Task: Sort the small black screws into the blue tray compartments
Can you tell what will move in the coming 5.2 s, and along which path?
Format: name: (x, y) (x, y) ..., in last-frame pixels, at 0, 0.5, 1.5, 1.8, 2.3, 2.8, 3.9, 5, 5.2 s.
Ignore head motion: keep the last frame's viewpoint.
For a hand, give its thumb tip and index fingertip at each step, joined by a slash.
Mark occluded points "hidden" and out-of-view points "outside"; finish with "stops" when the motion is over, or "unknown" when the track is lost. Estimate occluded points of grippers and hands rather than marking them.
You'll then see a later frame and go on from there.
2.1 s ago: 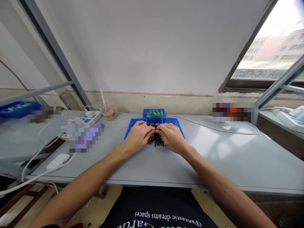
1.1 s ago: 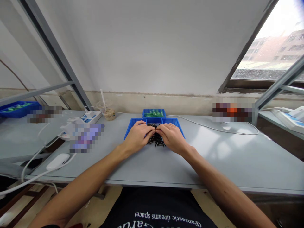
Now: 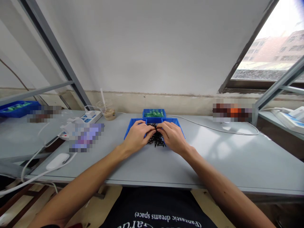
small black screw: (156, 129) (156, 129) (156, 129) (163, 123) hidden hidden hidden hidden hidden
left hand: (155, 131)/(156, 131) (155, 131)/(156, 131) (155, 132)/(155, 132) (156, 134)/(154, 134) (152, 143)/(156, 144) (155, 145)/(155, 145) (156, 145)/(154, 145) (158, 141)/(160, 143) (157, 138)/(163, 136)
right hand: (159, 128)/(156, 130) (159, 128)/(157, 129) (160, 127)/(157, 129) (166, 122)/(163, 124) (170, 119)/(170, 117) (163, 123)/(164, 124) (164, 123)/(164, 125) (163, 124)/(163, 126) (162, 126)/(160, 129)

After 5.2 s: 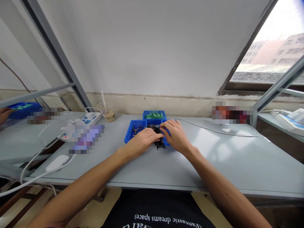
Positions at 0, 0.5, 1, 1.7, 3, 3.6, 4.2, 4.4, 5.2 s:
small black screw: (162, 134) (158, 132) (156, 130) (156, 131) stops
left hand: (157, 140)/(163, 138) (156, 135)/(158, 134) (154, 131)/(156, 130) (154, 133)/(155, 133) (154, 133)/(155, 134) (154, 133)/(155, 135) stops
right hand: (162, 127)/(160, 130) (159, 133)/(155, 132) stops

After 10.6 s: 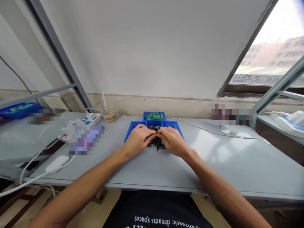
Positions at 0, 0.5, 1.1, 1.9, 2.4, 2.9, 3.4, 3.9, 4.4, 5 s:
small black screw: (157, 133) (157, 133) (173, 118) hidden hidden hidden hidden hidden hidden hidden
left hand: (156, 136)/(157, 135) (156, 136)/(157, 135) (156, 137)/(157, 136) (159, 149)/(156, 149) (160, 149)/(156, 149) (159, 149)/(155, 149) (157, 145)/(155, 144) (154, 137)/(153, 138) (154, 136)/(153, 135) (153, 134)/(154, 135)
right hand: (158, 133)/(159, 139) (158, 133)/(159, 138) (176, 119)/(173, 121) (166, 124)/(165, 123) (165, 125)/(164, 124) (165, 125)/(164, 124) (162, 129)/(160, 131) (158, 134)/(157, 136) stops

